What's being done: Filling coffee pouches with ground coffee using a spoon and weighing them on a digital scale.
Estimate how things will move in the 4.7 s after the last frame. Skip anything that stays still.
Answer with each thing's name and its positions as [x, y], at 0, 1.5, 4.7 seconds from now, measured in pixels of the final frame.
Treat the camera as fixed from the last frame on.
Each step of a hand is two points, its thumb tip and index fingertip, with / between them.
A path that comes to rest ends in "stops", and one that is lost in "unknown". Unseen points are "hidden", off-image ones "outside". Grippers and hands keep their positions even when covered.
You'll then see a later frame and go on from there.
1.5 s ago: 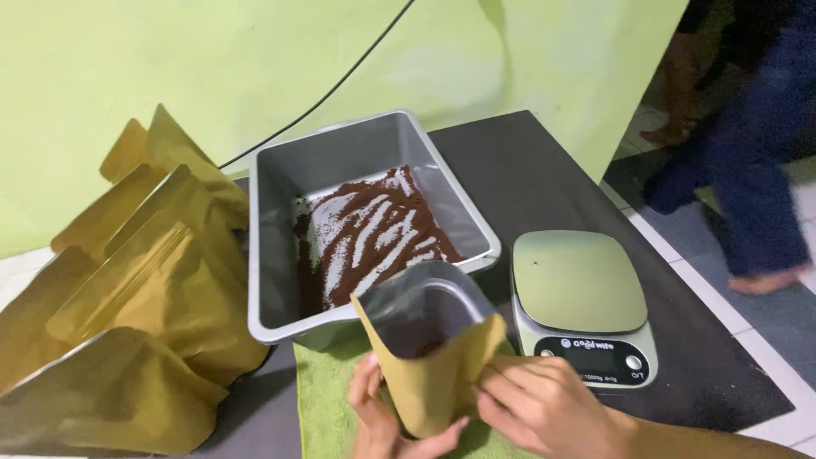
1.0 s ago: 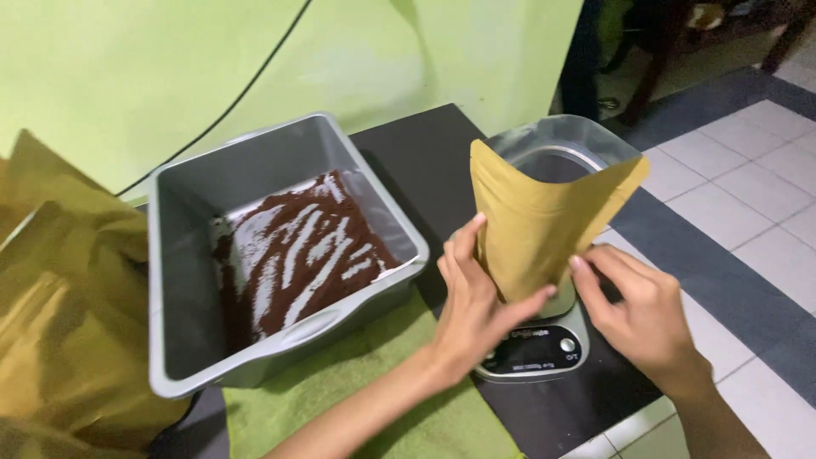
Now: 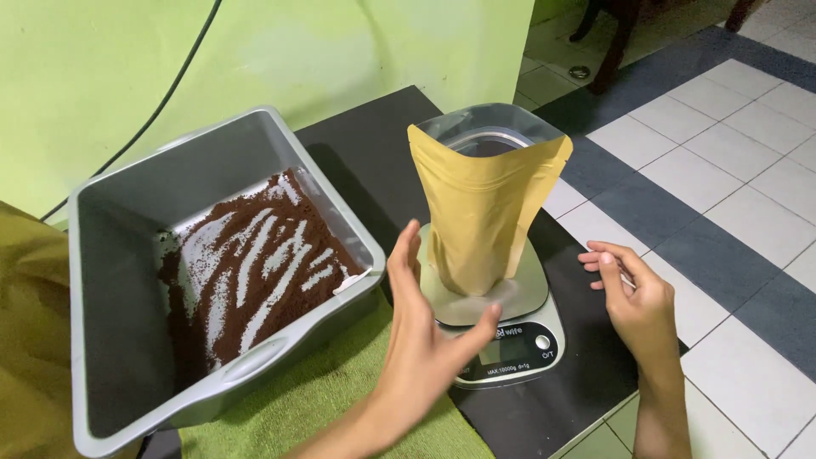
open kraft coffee pouch: [485, 204] [352, 340] [499, 191]
left hand: [498, 308]/[411, 226] [409, 371]/[359, 324] outside/[418, 408]
right hand: [605, 256]/[588, 248] [589, 277]/[572, 256] [567, 279]/[557, 240]

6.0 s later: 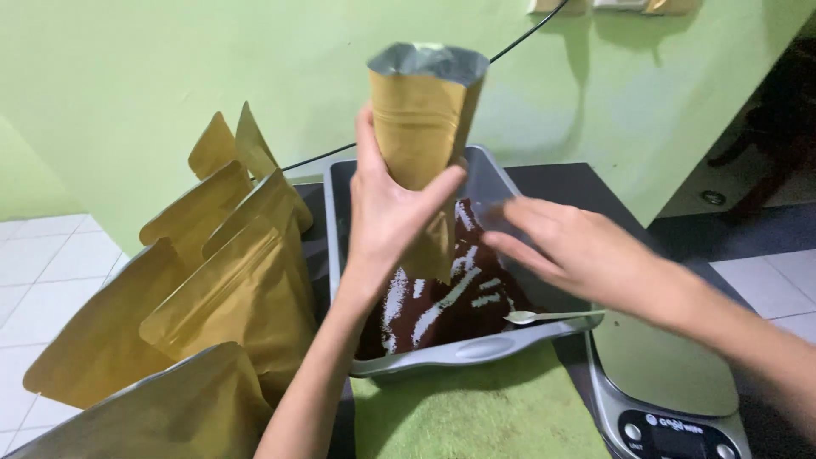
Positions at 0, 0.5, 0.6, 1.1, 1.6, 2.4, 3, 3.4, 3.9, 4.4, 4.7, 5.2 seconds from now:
open kraft coffee pouch: [423, 147] [359, 133] [363, 134] [369, 152] [339, 129] [366, 148] [385, 159] [388, 167] [383, 159] stops
white plastic spoon: [548, 315] [521, 298] [498, 266] [430, 220] [411, 230] [433, 218] [465, 213] [501, 313] [429, 288] [410, 293] [398, 296] [435, 293]
left hand: [458, 169]/[389, 102] [409, 134]/[315, 82] [405, 136]/[311, 84] [412, 148]/[325, 99] [381, 127]/[296, 84] [405, 145]/[334, 103] [420, 161]/[357, 115] [432, 174]/[361, 117] [424, 165]/[348, 107] [417, 159]/[341, 102] [416, 158]/[339, 103] [424, 163]/[346, 106]
right hand: [494, 260]/[503, 243] [541, 291]/[555, 286] [524, 260]/[530, 259] [450, 220]/[448, 216] [426, 219]/[417, 226] [462, 227]/[449, 224] [482, 207]/[481, 216] [528, 286]/[520, 288] [460, 269]/[447, 264] [415, 254]/[406, 251] [414, 287]/[411, 285] [463, 281]/[452, 276]

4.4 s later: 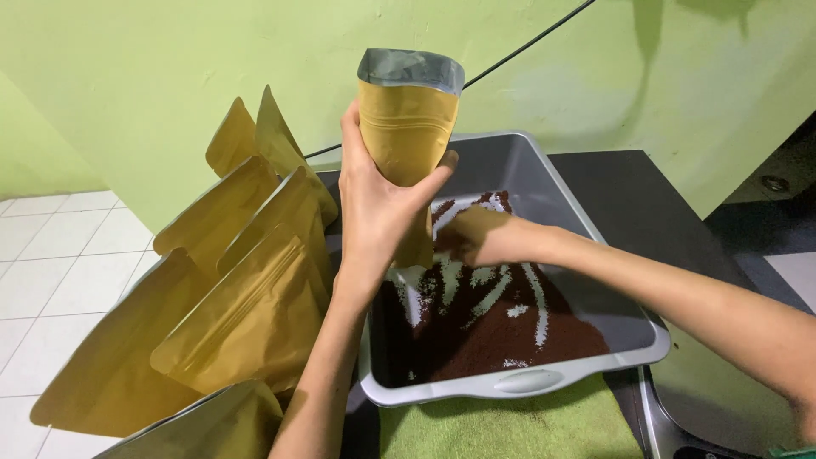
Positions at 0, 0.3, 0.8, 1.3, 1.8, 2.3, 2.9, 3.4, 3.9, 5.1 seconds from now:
open kraft coffee pouch: [408, 144] [408, 143] [414, 148] [415, 150] [422, 152] [437, 181] [439, 196] [440, 210] [451, 218] [393, 147]
white plastic spoon: [441, 297] [429, 300] [468, 299] [557, 301] [483, 351] [440, 362] [490, 310] [569, 214] [546, 154] [457, 274]
left hand: [458, 161]/[372, 92] [458, 161]/[370, 94] [466, 166]/[378, 97] [467, 168]/[378, 100] [473, 170]/[382, 101] [474, 209]/[414, 129] [468, 224]/[423, 155] [463, 231]/[432, 173] [467, 248]/[446, 176] [449, 151]/[359, 106]
right hand: [448, 255]/[437, 249] [445, 290]/[442, 286] [499, 286]/[487, 280] [577, 279]/[572, 284] [507, 328]/[492, 330] [461, 347]/[450, 354] [523, 305]/[505, 307] [613, 216]/[591, 210] [592, 153]/[571, 153] [505, 262]/[497, 252]

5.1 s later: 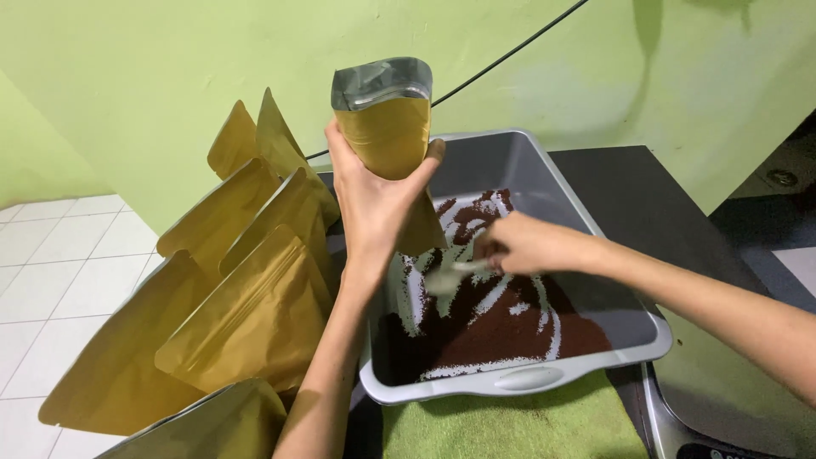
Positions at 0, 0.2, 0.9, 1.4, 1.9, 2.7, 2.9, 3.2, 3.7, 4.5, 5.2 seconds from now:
open kraft coffee pouch: [389, 147] [386, 143] [386, 145] [393, 147] [419, 163] [431, 193] [440, 203] [437, 199] [388, 140] [544, 444] [662, 404]
white plastic spoon: [456, 273] [477, 193] [474, 282] [463, 323] [441, 357] [564, 133] [514, 117] [517, 97] [537, 340] [538, 325] [538, 325]
left hand: [445, 150]/[355, 107] [442, 148]/[354, 105] [440, 153]/[349, 105] [444, 154]/[362, 106] [458, 173]/[382, 121] [467, 206]/[420, 154] [473, 215]/[431, 158] [470, 212]/[427, 158] [506, 176]/[406, 81] outside/[512, 400] outside/[665, 407]
right hand: [505, 260]/[496, 250] [513, 211]/[501, 197] [525, 267]/[510, 261] [507, 315]/[491, 314] [469, 338]/[461, 347] [626, 137]/[601, 139] [567, 124]/[549, 117] [588, 122]/[569, 104] [567, 334]/[566, 314] outside outside

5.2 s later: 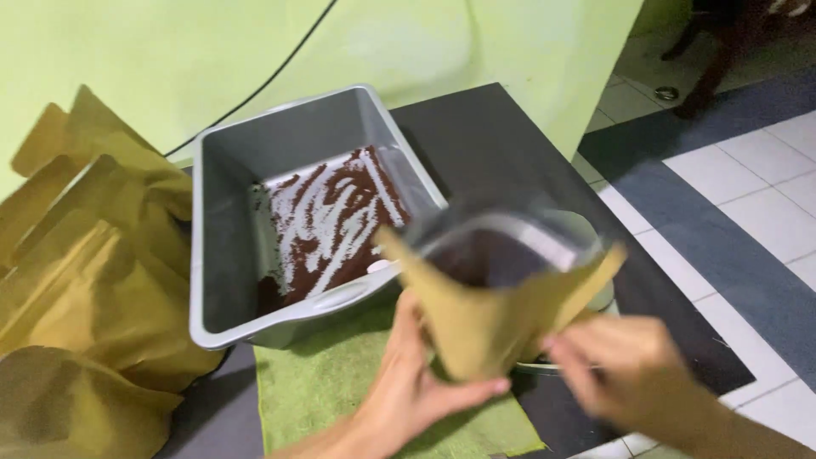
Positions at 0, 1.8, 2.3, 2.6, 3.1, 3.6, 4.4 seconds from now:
open kraft coffee pouch: [497, 293] [539, 191] [539, 191] [539, 191] [539, 191] [552, 181] [269, 130]
right hand: [548, 347]/[552, 346] [670, 280]/[661, 293] [670, 281]/[660, 286] [670, 283]/[660, 285] [670, 283]/[659, 287] [668, 287]/[657, 290] [554, 225]/[530, 195]

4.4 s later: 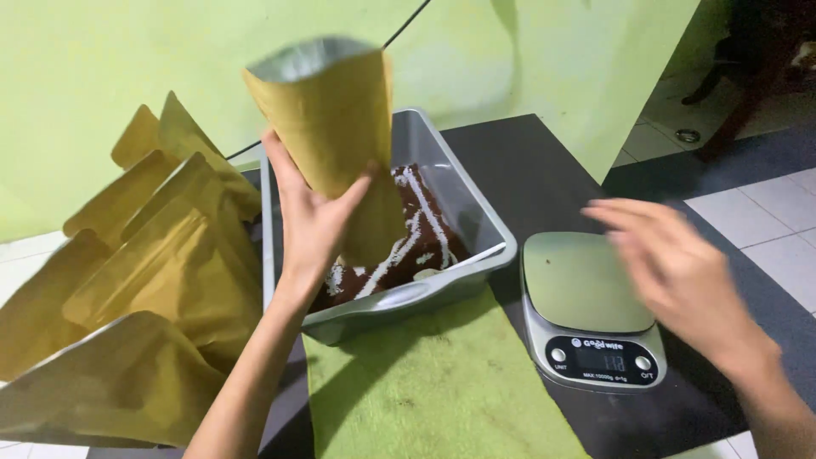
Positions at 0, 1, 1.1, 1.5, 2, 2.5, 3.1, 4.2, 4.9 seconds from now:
open kraft coffee pouch: [338, 143] [375, 210] [385, 211] [393, 212] [398, 208] [391, 197] [347, 193] [399, 203] [375, 198]
white plastic spoon: [440, 270] [463, 128] [446, 127] [440, 141] [432, 157] [425, 172] [449, 121] hidden [423, 138]
left hand: [372, 167]/[300, 115] [371, 235]/[340, 180] [376, 241]/[347, 188] [382, 249]/[355, 182] [386, 251]/[358, 178] [377, 240]/[343, 174] [354, 206]/[302, 166] [385, 249]/[352, 177] [367, 229]/[326, 184]
right hand: [615, 246]/[590, 216] [502, 131]/[493, 129] [484, 131]/[473, 124] [416, 176]/[410, 183] [422, 186]/[423, 205] [443, 161]/[433, 161] [496, 111]/[487, 114] [414, 187]/[427, 189] [467, 124]/[459, 123]

